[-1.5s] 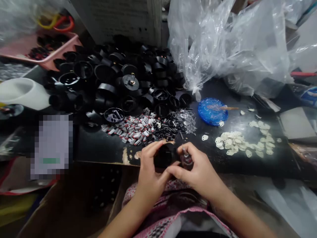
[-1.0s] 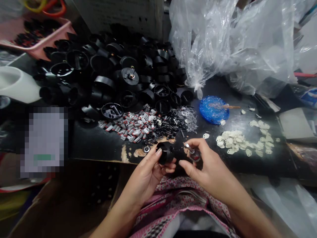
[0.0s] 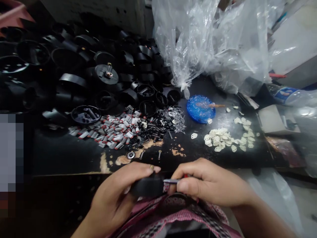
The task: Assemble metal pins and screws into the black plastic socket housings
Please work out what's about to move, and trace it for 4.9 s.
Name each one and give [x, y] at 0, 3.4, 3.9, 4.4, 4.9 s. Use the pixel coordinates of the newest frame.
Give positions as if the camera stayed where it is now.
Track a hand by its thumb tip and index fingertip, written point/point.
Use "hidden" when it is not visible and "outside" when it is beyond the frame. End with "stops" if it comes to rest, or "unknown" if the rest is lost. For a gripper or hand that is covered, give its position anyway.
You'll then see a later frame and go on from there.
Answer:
black round socket housing: [148, 187] [151, 153] [148, 152] [147, 148] [156, 146]
small dark-handled screwdriver: [180, 180] hidden [176, 152] [167, 152] [168, 156]
left hand: [148, 175]/[152, 167] [147, 149]/[153, 143] [143, 148]/[146, 143] [147, 153]/[148, 143] [156, 153]/[157, 144]

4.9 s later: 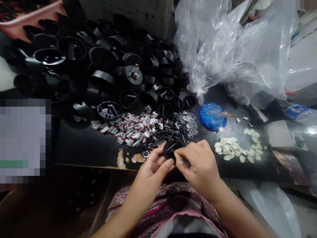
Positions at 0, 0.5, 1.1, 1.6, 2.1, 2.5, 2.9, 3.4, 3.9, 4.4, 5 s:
black round socket housing: [172, 150] [173, 164] [170, 157] [164, 153] [169, 157] [152, 168] hidden hidden hidden hidden hidden
black round socket housing: hidden hidden hidden hidden hidden hidden hidden [62, 102] [78, 106] [139, 155] [133, 158]
small dark-handled screwdriver: [184, 161] [190, 174] [190, 161] [185, 177] [182, 171] [167, 182] [159, 176] [151, 183] [148, 181] [160, 151] [154, 156]
small white plate with holes: hidden [206, 142] [190, 152] [172, 164] [171, 159] [150, 172] hidden hidden hidden hidden hidden
left hand: [173, 157]/[172, 148] [173, 165]/[172, 157] [164, 158]/[169, 150] [161, 156]/[163, 152] [167, 162]/[168, 155] [150, 167]/[147, 166] [62, 211]/[68, 195] [75, 121]/[80, 108] [71, 105]/[76, 106] [127, 175]/[135, 167] [126, 162]/[127, 152]
right hand: [178, 153]/[176, 158] [191, 161]/[184, 160] [187, 160]/[187, 163] [178, 168]/[174, 168] [176, 163]/[171, 164] [157, 174]/[150, 179] [144, 178]/[141, 180] [140, 181]/[137, 182] [142, 176]/[136, 181] [144, 157]/[148, 158] [141, 160]/[138, 154]

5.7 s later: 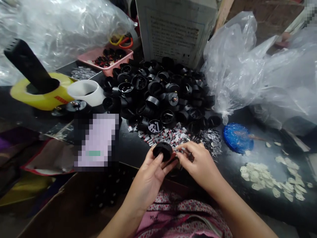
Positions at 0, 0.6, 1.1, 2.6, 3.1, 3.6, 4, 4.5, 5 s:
black round socket housing: [162, 151] [161, 152] [152, 150] hidden hidden [191, 163] [199, 161] [199, 167] [189, 179]
small dark-handled screwdriver: [187, 154] [189, 156] hidden [213, 168] [254, 142] [257, 142] [242, 162] [233, 170] [211, 161]
small grey and red button: hidden hidden hidden [201, 163] [208, 160] [214, 157] [220, 155] [213, 165] hidden
left hand: [163, 152]/[164, 146] [162, 153]/[163, 146] [152, 149]/[153, 143] unknown
right hand: [178, 154]/[176, 153] [177, 156]/[172, 149] [175, 139]/[173, 139] [203, 166]/[205, 166] [251, 140]/[250, 139] [251, 139]/[251, 140] [227, 155]/[227, 159] [215, 166]/[215, 165] [206, 171]/[201, 173]

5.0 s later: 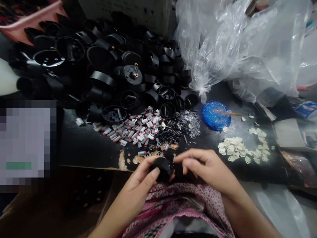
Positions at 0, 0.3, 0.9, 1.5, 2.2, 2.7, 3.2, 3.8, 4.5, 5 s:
black round socket housing: [161, 169] [153, 147] [155, 153] [164, 162] [163, 162] [155, 160] [162, 162] [164, 154] [174, 153] [173, 158]
small dark-handled screwdriver: [187, 144] [180, 141] [184, 157] [192, 164] [184, 173] [178, 164] [204, 146] [190, 158] [188, 163] [183, 165]
left hand: [160, 168]/[164, 162] [153, 147]/[155, 140] [155, 150]/[155, 145] [162, 157]/[166, 152] [160, 157]/[164, 153] [153, 154]/[157, 151] [159, 163]/[158, 152] [164, 151]/[165, 145] [176, 163]/[175, 153] [172, 159]/[171, 150]
right hand: [179, 158]/[175, 160] [177, 141]/[178, 142] [175, 153]/[172, 152] [174, 162]/[173, 162] [176, 167]/[169, 167] [175, 171]/[167, 163] [198, 147]/[196, 148] [180, 157]/[180, 161] [182, 156]/[177, 161] [188, 158]/[184, 160]

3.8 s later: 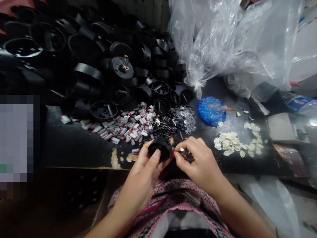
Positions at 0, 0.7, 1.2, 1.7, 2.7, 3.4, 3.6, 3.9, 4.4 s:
black round socket housing: [159, 150] [170, 149] [169, 154] [165, 147] [167, 150] [164, 156] [144, 169] hidden hidden
black round socket housing: [82, 109] [82, 109] [82, 109] [82, 109] [82, 109] [82, 109] [82, 109] [89, 116] [102, 129]
small dark-handled screwdriver: [186, 154] [184, 159] [179, 160] [223, 143] [181, 166] [179, 173] [156, 182] [160, 167] [169, 158]
small white plate with holes: hidden hidden hidden hidden [172, 155] [167, 159] [146, 173] hidden hidden
left hand: [159, 147]/[161, 142] [172, 159]/[171, 149] [168, 155]/[167, 147] [163, 151]/[164, 142] [164, 156]/[166, 148] [164, 158]/[161, 155] [140, 175]/[140, 169] [71, 193]/[72, 177] [105, 145]/[107, 144]
right hand: [177, 153]/[176, 157] [178, 152]/[173, 157] [185, 154]/[181, 156] [218, 141]/[217, 141] [179, 160]/[173, 160] [170, 165]/[167, 170] [148, 182]/[144, 187] [143, 175]/[137, 175] [149, 164]/[148, 158]

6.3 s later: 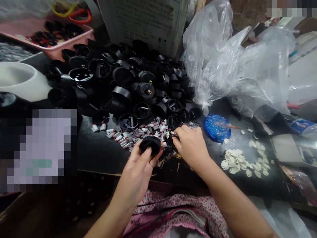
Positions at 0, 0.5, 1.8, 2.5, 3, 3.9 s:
black round socket housing: [150, 146] [152, 152] [163, 154] [175, 162] [175, 185] [164, 160]
small dark-handled screwdriver: [175, 136] [188, 149] [237, 138] [207, 160] [202, 175] [192, 166]
small grey and red button: hidden [170, 151] [223, 130] [186, 157] hidden hidden
left hand: [149, 146]/[149, 140] [153, 150]/[155, 145] [165, 153]/[161, 147] [173, 161]/[175, 152] [172, 178]/[176, 174] [164, 158]/[167, 154]
right hand: [176, 135]/[176, 136] [175, 149]/[172, 148] [227, 131]/[227, 133] [190, 157]/[190, 158] [185, 179]/[184, 181] [182, 161]/[176, 159]

